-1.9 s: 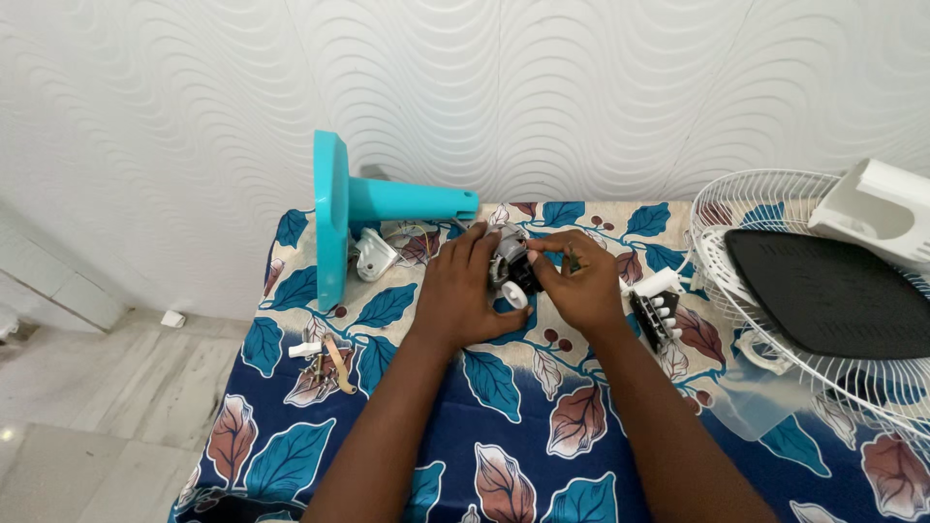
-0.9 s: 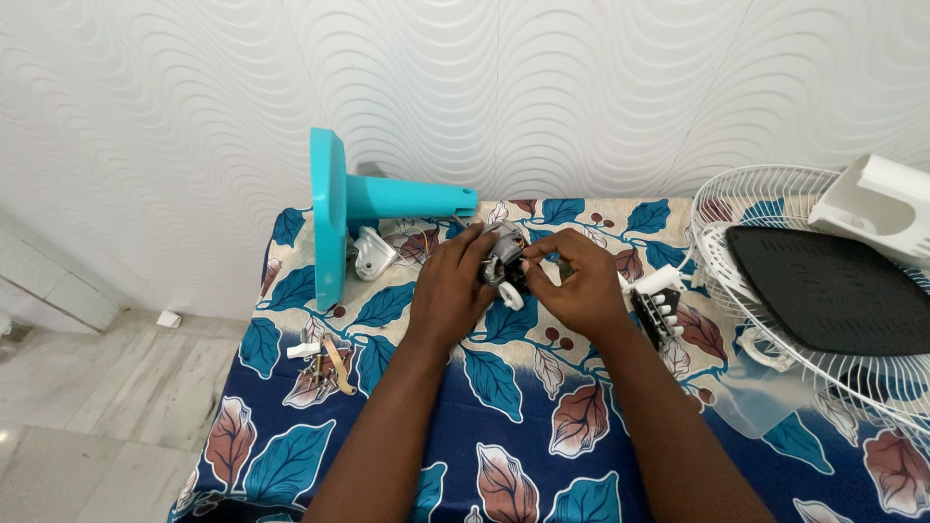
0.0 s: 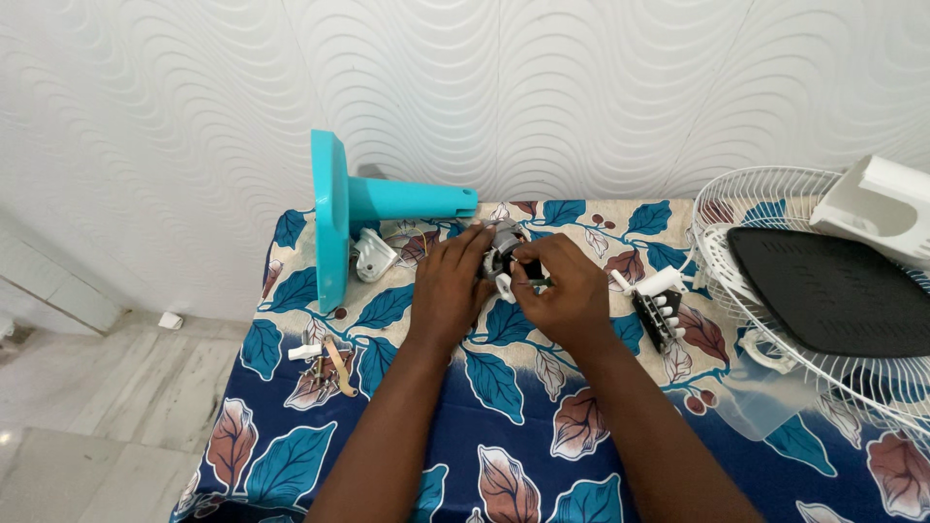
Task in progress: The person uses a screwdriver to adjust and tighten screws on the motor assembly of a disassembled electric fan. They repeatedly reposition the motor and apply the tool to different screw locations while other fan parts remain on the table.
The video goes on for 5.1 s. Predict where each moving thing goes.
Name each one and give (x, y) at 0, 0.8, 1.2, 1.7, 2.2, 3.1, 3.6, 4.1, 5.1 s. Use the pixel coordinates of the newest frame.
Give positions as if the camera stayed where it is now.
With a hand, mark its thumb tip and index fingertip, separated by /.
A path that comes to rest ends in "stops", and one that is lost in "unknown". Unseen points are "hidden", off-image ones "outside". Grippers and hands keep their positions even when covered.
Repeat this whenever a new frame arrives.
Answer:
green-handled screwdriver: (535, 282) (522, 272) (545, 261) (554, 253) (555, 258) (535, 272) (524, 273) (552, 264) (553, 252)

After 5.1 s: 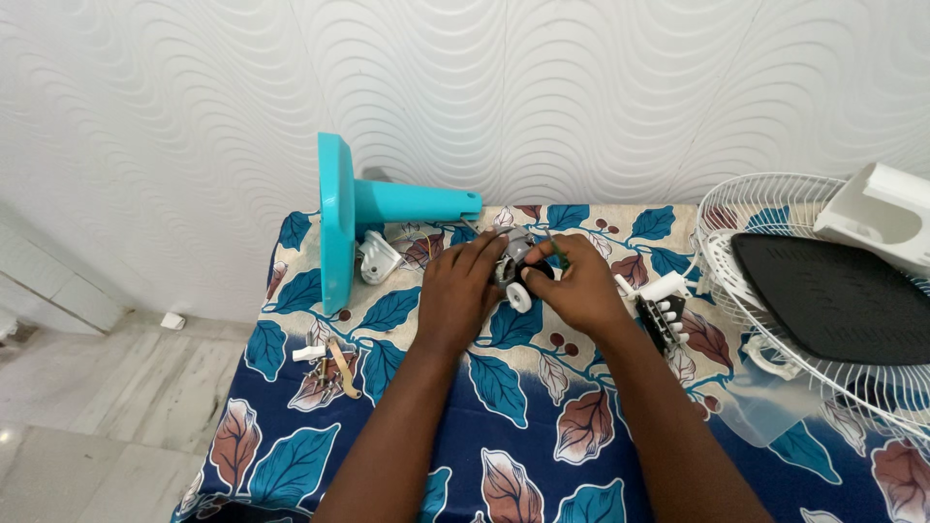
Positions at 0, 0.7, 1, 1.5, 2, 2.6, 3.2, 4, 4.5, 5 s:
green-handled screwdriver: (559, 256) (545, 268) (543, 260) (542, 262) (545, 268) (566, 261) (557, 277) (548, 271) (529, 267) (554, 247)
left hand: (500, 295)/(502, 237) (500, 293)/(501, 236) (501, 294)/(502, 237) (503, 295)/(502, 237) (501, 293)/(501, 237) (493, 286)/(485, 230) (493, 283)/(481, 229) (501, 297)/(504, 238) stops
right hand: (526, 277)/(533, 263) (522, 266)/(528, 253) (525, 271)/(527, 261) (523, 274)/(525, 263) (531, 281)/(530, 260) (554, 279)/(558, 270) (543, 287)/(548, 281) (529, 275)/(532, 255) (532, 282)/(528, 258) (524, 280)/(530, 267)

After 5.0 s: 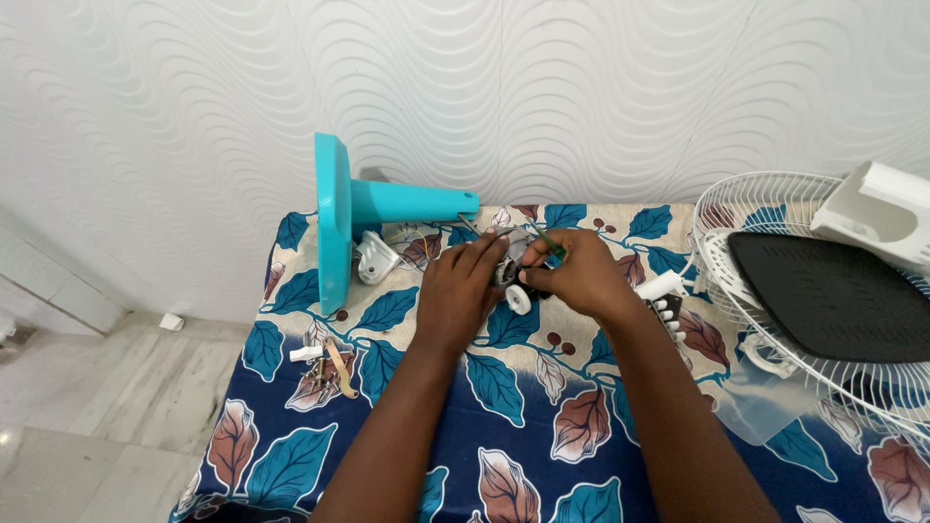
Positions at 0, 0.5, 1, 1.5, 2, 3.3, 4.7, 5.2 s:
green-handled screwdriver: (552, 247) (558, 249) (561, 266) (558, 277) stops
left hand: (499, 296)/(503, 239) (496, 296)/(498, 236) (495, 289)/(489, 238) (498, 285)/(500, 258) stops
right hand: (522, 279)/(528, 267) (526, 265)/(539, 253) (547, 273)/(551, 257) (555, 284)/(559, 275) (552, 283)/(562, 278) (546, 283)/(559, 276) (545, 273)/(558, 263) (549, 290)/(555, 276)

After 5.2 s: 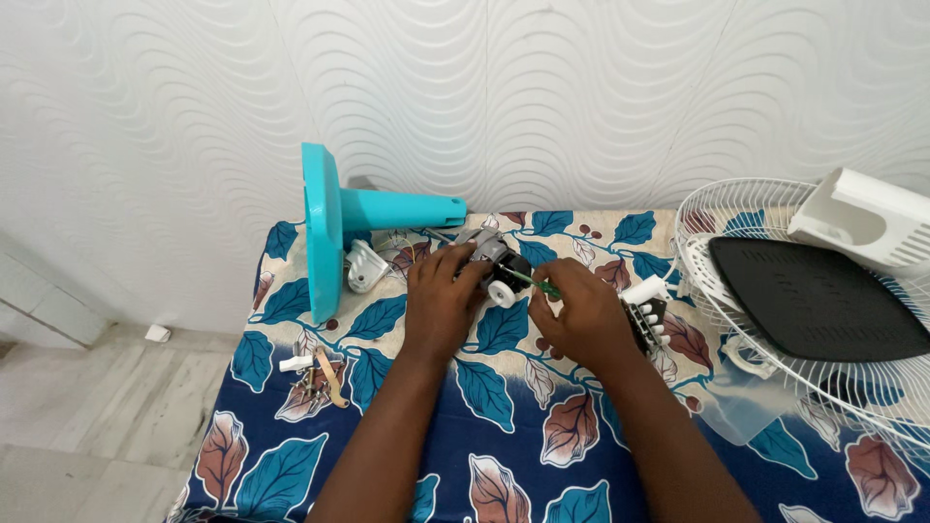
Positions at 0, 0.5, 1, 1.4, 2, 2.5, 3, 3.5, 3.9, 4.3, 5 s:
left hand: (486, 293)/(487, 265) (485, 293)/(486, 266) (483, 292)/(483, 261) (484, 293)/(487, 261) (489, 292)/(493, 257) (491, 301)/(485, 258) (483, 276)/(466, 247) (521, 324)/(494, 249) (505, 313)/(491, 243) (492, 299)/(483, 243) (490, 295)/(482, 243)

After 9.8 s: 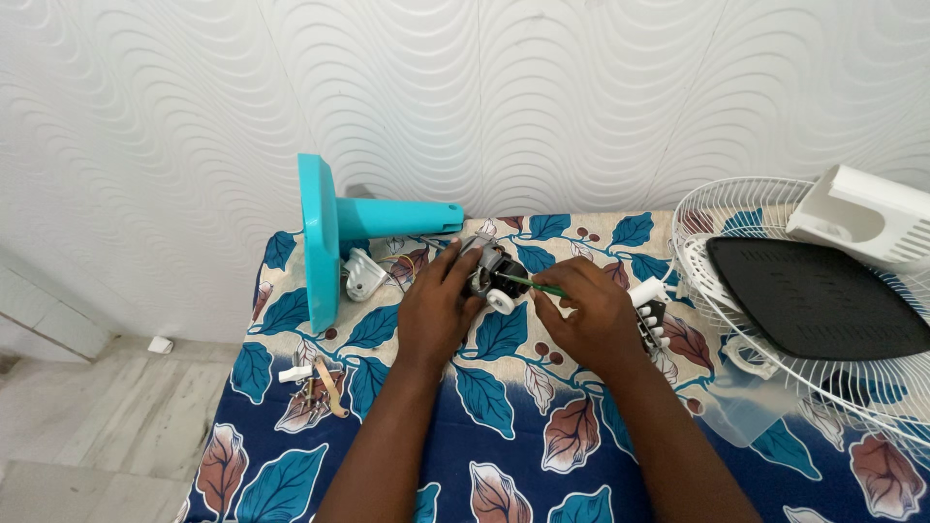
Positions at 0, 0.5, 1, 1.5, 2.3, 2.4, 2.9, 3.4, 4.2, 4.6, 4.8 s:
green-handled screwdriver: (535, 286) (540, 284) (534, 287) (535, 287) (595, 253) (578, 260) (577, 259) (562, 270) (541, 287) stops
right hand: (534, 294)/(538, 276) (535, 289)/(545, 278) (533, 297)/(538, 280) (532, 296)/(537, 280) (588, 252)/(588, 247) (571, 256)/(574, 267) (570, 254)/(572, 260) (551, 263)/(556, 269) (528, 291)/(536, 280) (532, 283)/(543, 292) (536, 278)/(555, 310)

